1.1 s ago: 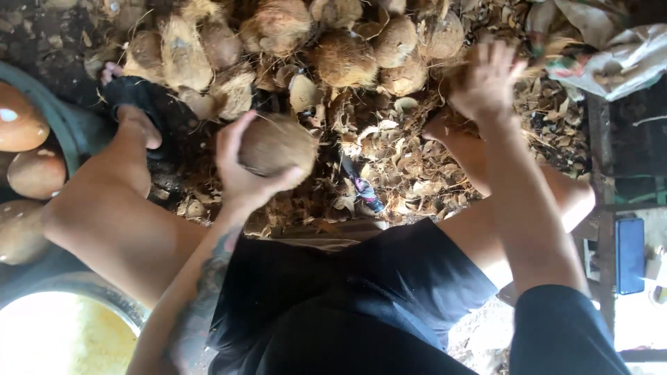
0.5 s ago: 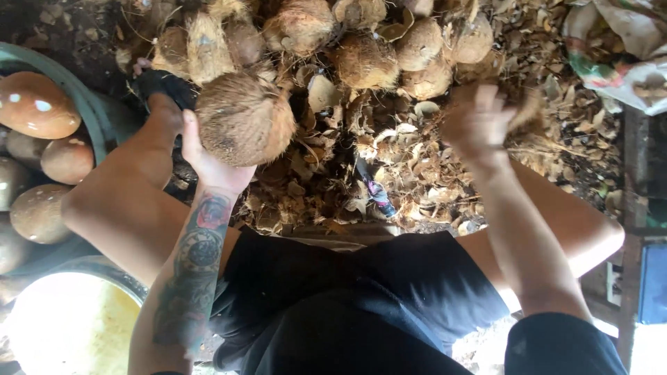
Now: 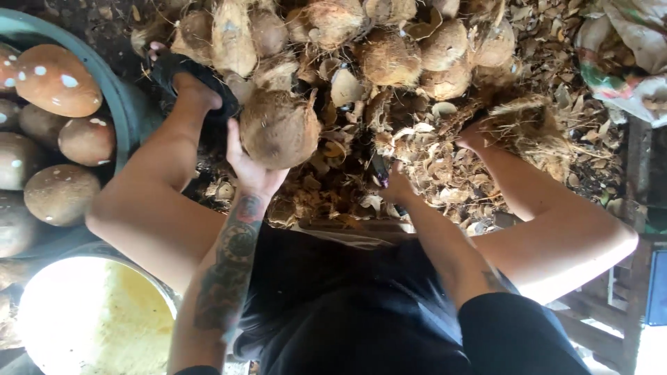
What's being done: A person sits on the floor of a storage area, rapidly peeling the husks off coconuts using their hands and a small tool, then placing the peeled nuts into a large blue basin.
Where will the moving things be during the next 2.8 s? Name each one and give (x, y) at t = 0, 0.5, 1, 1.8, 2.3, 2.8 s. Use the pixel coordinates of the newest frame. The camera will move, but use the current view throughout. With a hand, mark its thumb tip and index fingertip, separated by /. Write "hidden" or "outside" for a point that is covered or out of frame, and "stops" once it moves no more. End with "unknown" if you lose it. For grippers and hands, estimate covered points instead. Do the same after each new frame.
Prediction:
brown fibrous coconut: (278, 129) (279, 138) (283, 149) (287, 156) stops
knife with purple patterned handle: (381, 173) (369, 171) (337, 198) (348, 210) (351, 203) (335, 207)
left hand: (230, 113)/(261, 101) (235, 120)/(272, 104) (252, 132)/(275, 125) (259, 134)/(280, 134) (250, 137)/(281, 128) (261, 137)/(283, 136)
right hand: (376, 193)/(394, 168) (355, 200)/(363, 193) (351, 237)/(348, 234) (352, 249)/(355, 251) (354, 237)/(357, 240) (343, 241)/(343, 238)

